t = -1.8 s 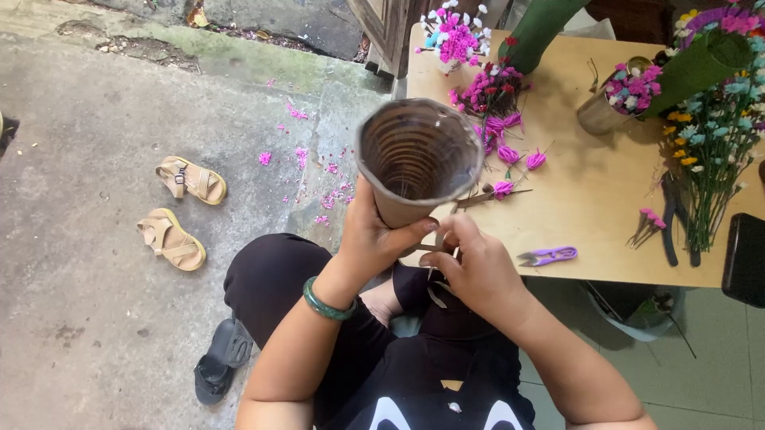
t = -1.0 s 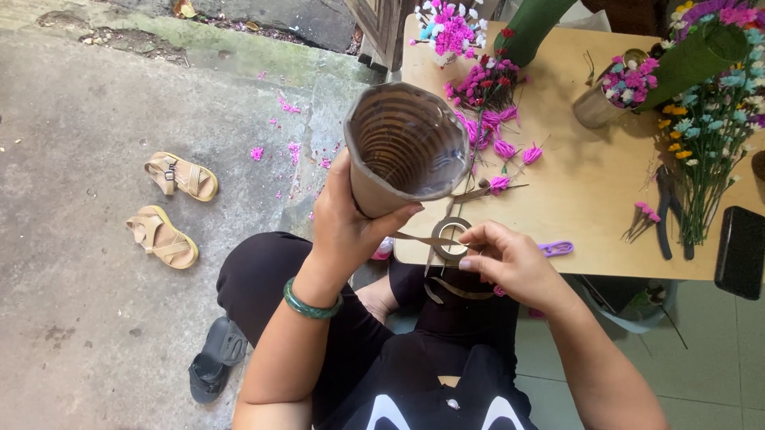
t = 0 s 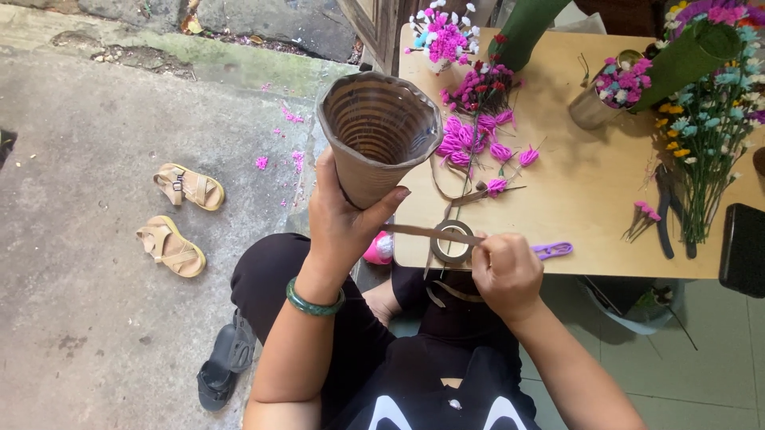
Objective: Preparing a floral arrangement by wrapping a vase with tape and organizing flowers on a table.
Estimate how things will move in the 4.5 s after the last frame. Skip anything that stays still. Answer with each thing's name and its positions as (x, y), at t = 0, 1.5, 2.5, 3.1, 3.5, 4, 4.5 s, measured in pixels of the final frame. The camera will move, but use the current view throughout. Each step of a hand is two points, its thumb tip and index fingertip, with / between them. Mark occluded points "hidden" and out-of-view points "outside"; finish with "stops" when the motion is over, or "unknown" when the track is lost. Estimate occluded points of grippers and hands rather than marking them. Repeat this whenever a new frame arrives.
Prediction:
brown tape-wrapped flared vase: (375, 143) (375, 139) (362, 136) (380, 172) (371, 179) (347, 224) (385, 188)
strip of brown tape: (433, 233) (411, 225) (405, 217) (422, 233) (413, 243) (408, 274) (407, 257)
left hand: (405, 191)/(343, 141) (412, 162)/(373, 120) (402, 162)/(359, 118) (392, 209)/(390, 147) (351, 220)/(406, 185) (332, 206)/(404, 177) (356, 182)/(427, 155)
right hand: (485, 238)/(483, 247) (425, 241)/(439, 238) (432, 227)/(449, 236) (431, 228)/(446, 231) (421, 241)/(430, 241) (417, 281)/(420, 278) (411, 247)/(414, 231)

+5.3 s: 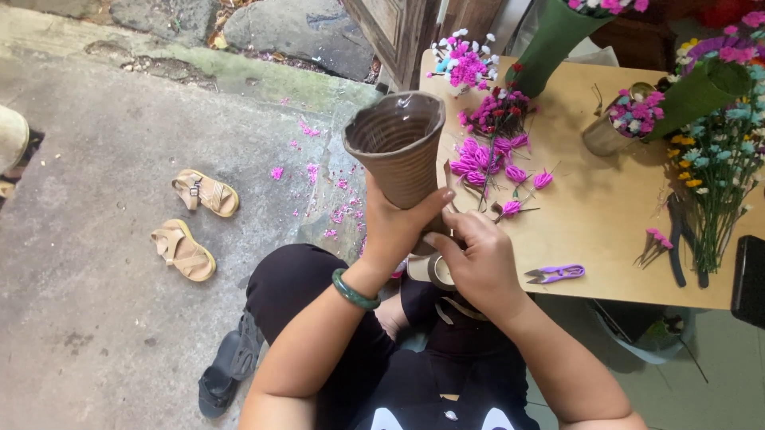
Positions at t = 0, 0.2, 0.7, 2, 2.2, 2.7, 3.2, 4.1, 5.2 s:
brown tape-wrapped flared vase: (404, 167) (394, 159) (414, 169) (417, 208) (436, 204) (440, 168) (438, 184) (445, 192) (440, 172)
roll of brown tape: (441, 272) (441, 272) (441, 272) (441, 272) (441, 272) (441, 272) (441, 272) (441, 272) (454, 283)
left hand: (451, 195)/(393, 145) (437, 193)/(385, 148) (444, 220)/(416, 163) (436, 251)/(447, 191) (437, 206)/(418, 170) (452, 227)/(426, 179) (442, 251)/(429, 196) (442, 211)/(423, 167) (455, 230)/(435, 174)
right hand: (431, 232)/(438, 217) (431, 236)/(445, 222) (445, 258)/(458, 261) (426, 267)/(430, 259) (440, 265)/(441, 258) (428, 253)/(437, 243) (445, 266)/(461, 272) (441, 256)/(454, 251) (440, 257)/(454, 221)

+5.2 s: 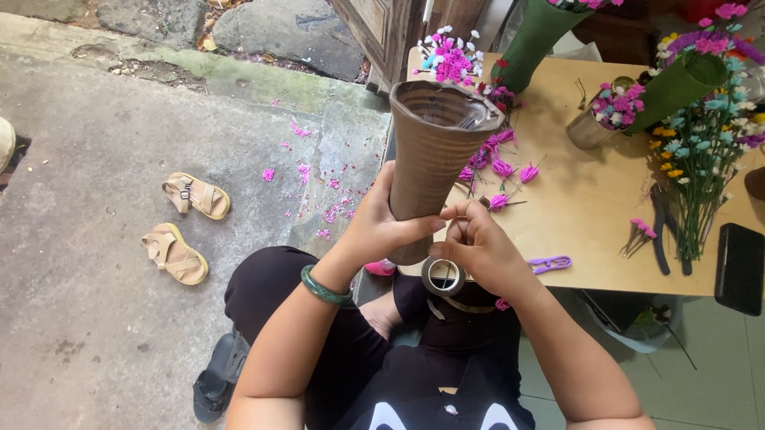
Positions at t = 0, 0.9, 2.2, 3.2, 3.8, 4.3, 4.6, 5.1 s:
brown tape-wrapped flared vase: (428, 167) (441, 148) (407, 141) (393, 157) (372, 149) (379, 149) (381, 157) (386, 149)
roll of brown tape: (443, 276) (443, 275) (391, 324) stops
strip of brown tape: hidden hidden hidden hidden (508, 259) (488, 229) stops
left hand: (444, 224)/(423, 170) (445, 194)/(418, 157) (406, 176)/(397, 157) (435, 198)/(394, 166) (382, 159)/(384, 151) (359, 158)/(396, 156) (356, 152)/(398, 153) (370, 149)/(404, 146)
right hand: (430, 252)/(443, 216) (428, 225)/(431, 221) (417, 235)/(426, 215) (415, 247)/(439, 229) (502, 238)/(538, 197) (530, 193)/(539, 179) (474, 221)/(465, 239) (411, 227)/(448, 189)

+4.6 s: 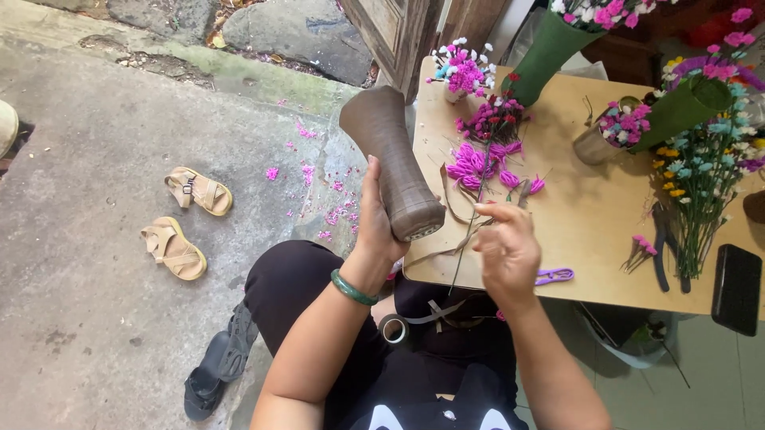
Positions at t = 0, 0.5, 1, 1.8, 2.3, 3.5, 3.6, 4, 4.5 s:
brown tape-wrapped flared vase: (393, 164) (400, 156) (408, 157) (412, 170) (431, 174) (402, 171) stops
left hand: (370, 157)/(409, 160) (385, 155)/(416, 153) (415, 176)/(425, 155) (417, 168)/(434, 176) (420, 172)/(446, 186) (409, 184)/(415, 169) (406, 183)/(418, 170) stops
right hand: (484, 231)/(474, 249) (421, 234)/(460, 198) (479, 244)/(464, 221) (432, 254)/(456, 213) (430, 272)/(466, 230) (419, 259)/(453, 222) (429, 263)/(455, 224) (423, 258)/(452, 222) (441, 252)/(465, 219)

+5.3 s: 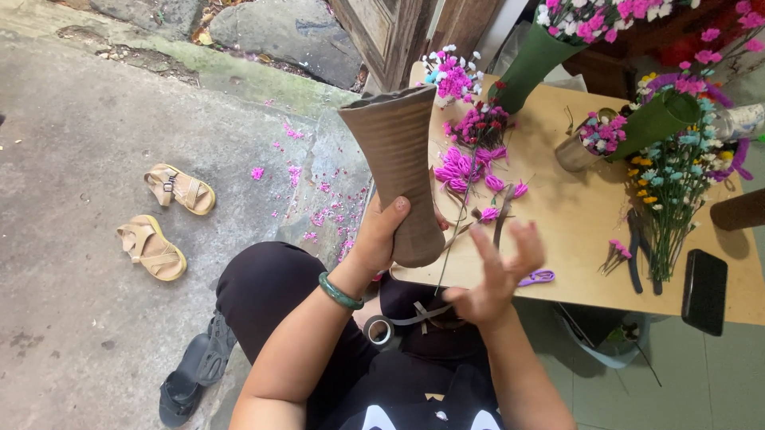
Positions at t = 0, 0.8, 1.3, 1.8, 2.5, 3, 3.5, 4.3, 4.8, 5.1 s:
brown tape-wrapped flared vase: (402, 176) (396, 170) (461, 215) (506, 199) (529, 199) (521, 199) (544, 197) (570, 192) (590, 194) (610, 165)
left hand: (408, 200)/(422, 183) (421, 210)/(400, 171) (443, 236)/(469, 221) (348, 197)/(382, 164) (443, 262)/(444, 210) (452, 250)/(446, 210) (459, 246)/(458, 207) (462, 197)/(524, 236) (478, 214)/(502, 232) (412, 193)/(436, 187)
right hand: (443, 302)/(471, 230) (404, 310)/(426, 239) (493, 206)/(530, 126) (545, 210)/(561, 119) (594, 211)/(567, 108) (570, 209)/(535, 137) (610, 214)/(577, 128) (573, 224)/(747, 171) (620, 153)/(640, 153) (640, 132)/(657, 131)

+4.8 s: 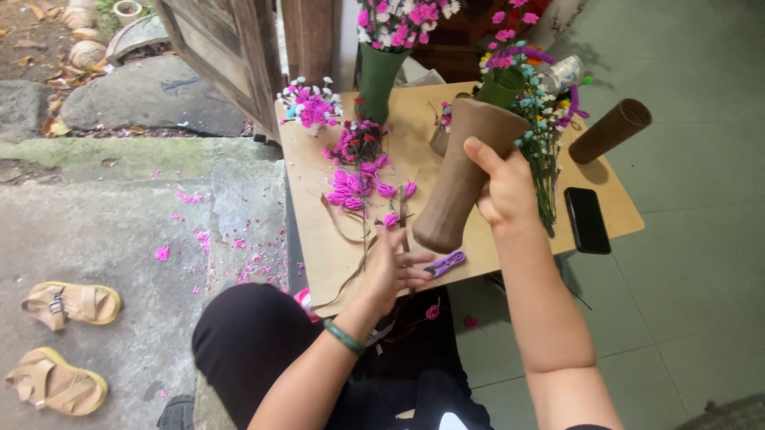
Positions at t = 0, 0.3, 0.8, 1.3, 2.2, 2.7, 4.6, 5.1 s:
brown tape-wrapped flared vase: (463, 174) (475, 141) (436, 91) stops
strip of brown tape: (403, 215) (403, 215) (403, 215) (403, 215) (403, 215) (403, 215) (395, 181) (404, 191)
small metallic vase of pink, white and blue flowers: (443, 129) (443, 129) hidden hidden (458, 124) (465, 129) stops
left hand: (377, 225)/(409, 232) (291, 234)/(321, 217) (241, 281)/(234, 252) (233, 270)/(222, 248) unknown
right hand: (461, 137)/(482, 130) (477, 112)/(493, 106) (420, 91)/(471, 59) (417, 100)/(468, 68) (442, 157)/(492, 126) (445, 149)/(497, 127) (401, 194)/(394, 173) (397, 319)/(264, 288)

